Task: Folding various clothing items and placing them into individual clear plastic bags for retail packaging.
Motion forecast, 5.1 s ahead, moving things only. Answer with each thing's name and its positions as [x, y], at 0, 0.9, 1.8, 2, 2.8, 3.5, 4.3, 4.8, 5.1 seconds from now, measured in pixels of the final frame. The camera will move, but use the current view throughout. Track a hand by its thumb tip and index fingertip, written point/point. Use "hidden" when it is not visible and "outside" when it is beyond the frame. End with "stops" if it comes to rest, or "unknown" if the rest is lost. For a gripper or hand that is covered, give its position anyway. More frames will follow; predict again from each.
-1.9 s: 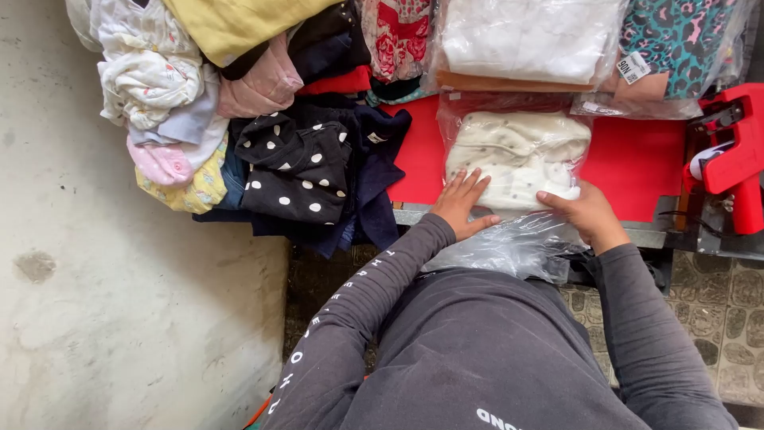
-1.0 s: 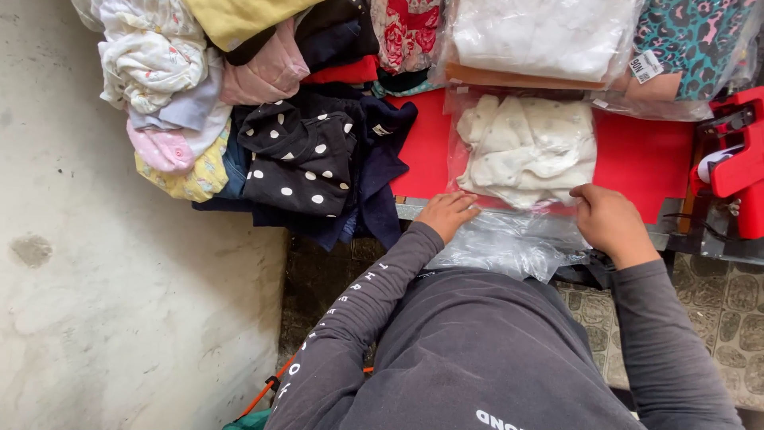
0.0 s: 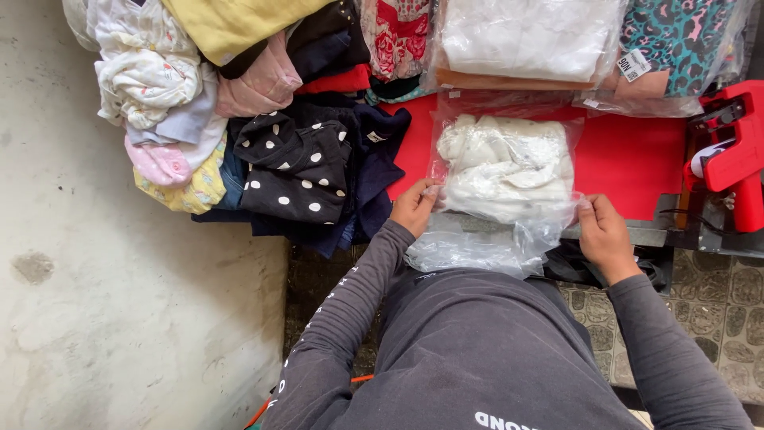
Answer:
left hand: [435, 189]/[442, 187] [433, 176]/[435, 172] [497, 183]/[469, 131] [491, 185]/[492, 146] [435, 163]/[442, 160] [469, 200]/[468, 172] [468, 187]/[464, 173] [491, 193]/[494, 167] [493, 203]/[501, 173]
right hand: [584, 202]/[578, 214] [572, 198]/[577, 201] [580, 168]/[565, 191] [583, 168]/[570, 189] [577, 154]/[582, 170] [578, 154]/[583, 168] [560, 182]/[561, 167] [555, 179]/[568, 173] [562, 171]/[555, 162]

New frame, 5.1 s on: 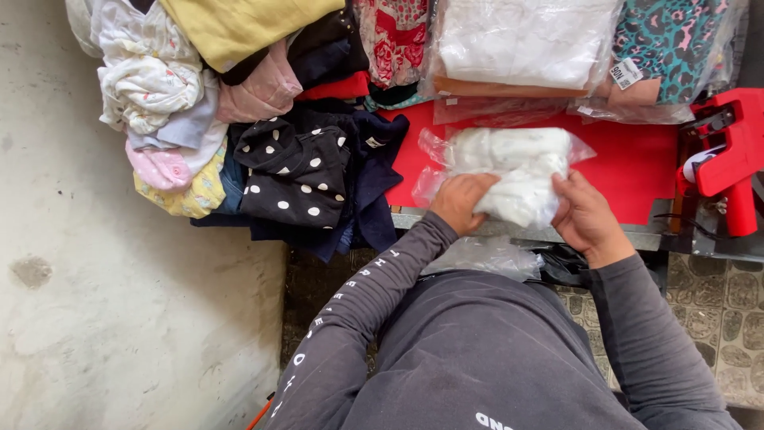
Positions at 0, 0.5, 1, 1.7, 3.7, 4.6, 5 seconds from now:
cream dotted garment in clear plastic bag: [505, 173] [505, 168] [500, 176] [512, 212] [668, 8] [666, 35] [666, 35]
red and white floral baby dress: [394, 39] [394, 39] [394, 39] [394, 39] [394, 39] [398, 108] [419, 164]
left hand: [490, 208]/[497, 179] [484, 156]/[468, 151] [477, 170]/[444, 169] [506, 198]/[519, 177] [520, 102]/[526, 48] [437, 183]/[436, 174] [442, 213]/[410, 193]
right hand: [556, 176]/[549, 167] [509, 188]/[541, 163] [521, 190]/[559, 172] [543, 205]/[519, 162] outside [495, 111]/[499, 81] [457, 198]/[475, 151]

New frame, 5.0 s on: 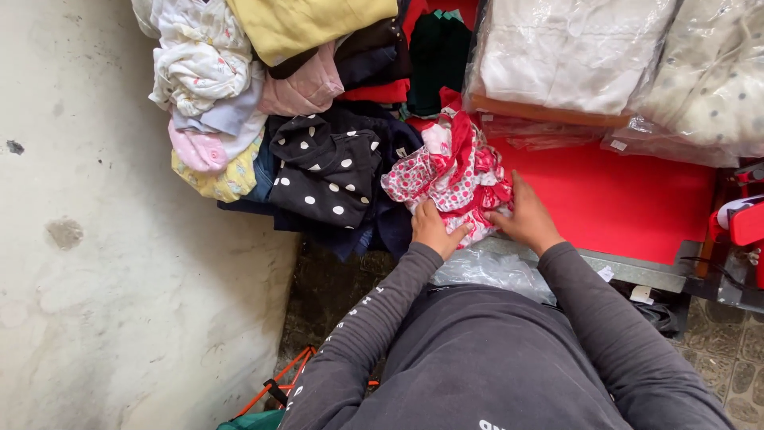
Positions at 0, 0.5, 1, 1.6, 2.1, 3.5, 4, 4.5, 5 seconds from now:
red and white floral baby dress: [451, 177] [525, 175] [508, 182] [525, 180] [522, 213] [526, 219] [525, 212] [527, 209] [537, 209]
left hand: [466, 228]/[437, 203] [476, 184]/[478, 169] [442, 194]/[448, 175] [484, 219]/[490, 198] [475, 215]/[473, 186] [501, 185]/[495, 148] [498, 233]/[487, 184] [473, 221]/[458, 181] [478, 201]/[471, 200]
right hand: [484, 215]/[508, 170] [516, 255]/[518, 237] [581, 204]/[588, 193] [559, 222]/[565, 205] [546, 216]/[574, 187] [549, 269]/[569, 215] [548, 233]/[575, 181] [552, 230]/[572, 194] [484, 216]/[491, 187]

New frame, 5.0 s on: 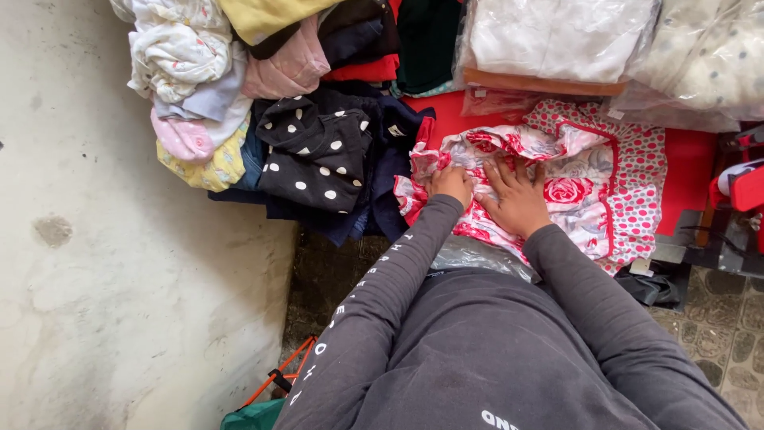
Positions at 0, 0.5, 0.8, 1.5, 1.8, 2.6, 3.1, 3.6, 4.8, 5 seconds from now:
red and white floral baby dress: [531, 186] [548, 189] [540, 188] [529, 187] [531, 182] [527, 181] [527, 177] [521, 181] [524, 182] [523, 192]
left hand: [471, 181]/[464, 181] [409, 174]/[407, 165] [483, 208]/[480, 185] [487, 237]/[482, 226] [482, 199]/[473, 203] [472, 192]/[469, 180] [485, 191]/[477, 171] [473, 181]/[468, 173] [475, 187]/[513, 155] [476, 179]/[518, 166]
right hand: [477, 195]/[484, 165] [502, 194]/[512, 164] [505, 194]/[506, 164] [556, 276]/[547, 245] [592, 223]/[588, 209] [557, 220]/[574, 193] [565, 206]/[601, 160] [603, 164]/[600, 158] [602, 157]/[622, 147] [576, 252]/[581, 240]

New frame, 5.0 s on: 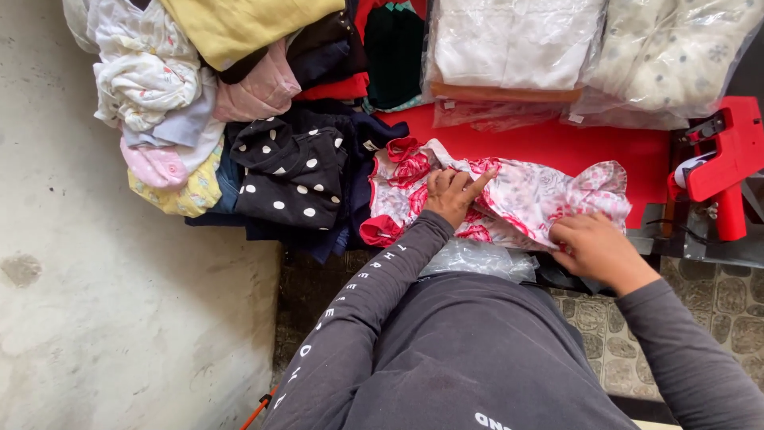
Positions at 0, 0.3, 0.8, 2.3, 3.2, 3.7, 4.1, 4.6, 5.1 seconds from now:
red and white floral baby dress: [499, 197] [496, 202] [498, 198] [503, 190] [486, 172] [494, 178] [497, 178] [488, 178] [478, 174]
left hand: [454, 187]/[491, 172] [460, 198]/[459, 186] [417, 162]/[428, 140] [476, 213]/[473, 186] [429, 179]/[421, 166] [459, 166]/[453, 149] [421, 115]/[444, 127] [448, 175]/[423, 163] [443, 194]/[432, 197]
right hand: [553, 251]/[557, 239] [587, 220]/[596, 212] [519, 214]/[521, 198] [573, 194]/[616, 192] [470, 221]/[463, 198] [494, 203]/[486, 186] [537, 167]/[534, 166] [535, 185]/[542, 183] [506, 206]/[526, 199]

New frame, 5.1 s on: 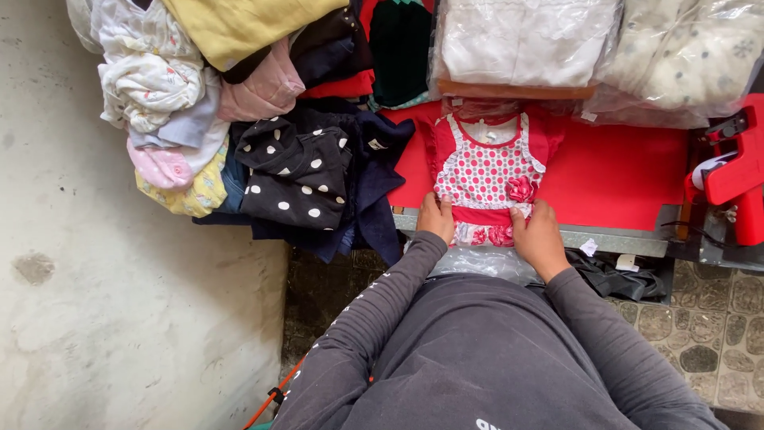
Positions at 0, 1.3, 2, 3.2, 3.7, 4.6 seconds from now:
red price label gun: [733, 166] [734, 156] [748, 214] [548, 217] [653, 180] [649, 171]
left hand: [451, 195]/[440, 198] [483, 223]/[481, 194] [484, 214]/[485, 195] [466, 129]/[467, 123] [454, 78]/[448, 65] [457, 253]/[458, 235]
right hand: [515, 210]/[536, 202] [676, 194]/[752, 159] [649, 218]/[682, 180] [557, 240]/[578, 206] [635, 225]/[684, 201] [514, 253]/[515, 252]

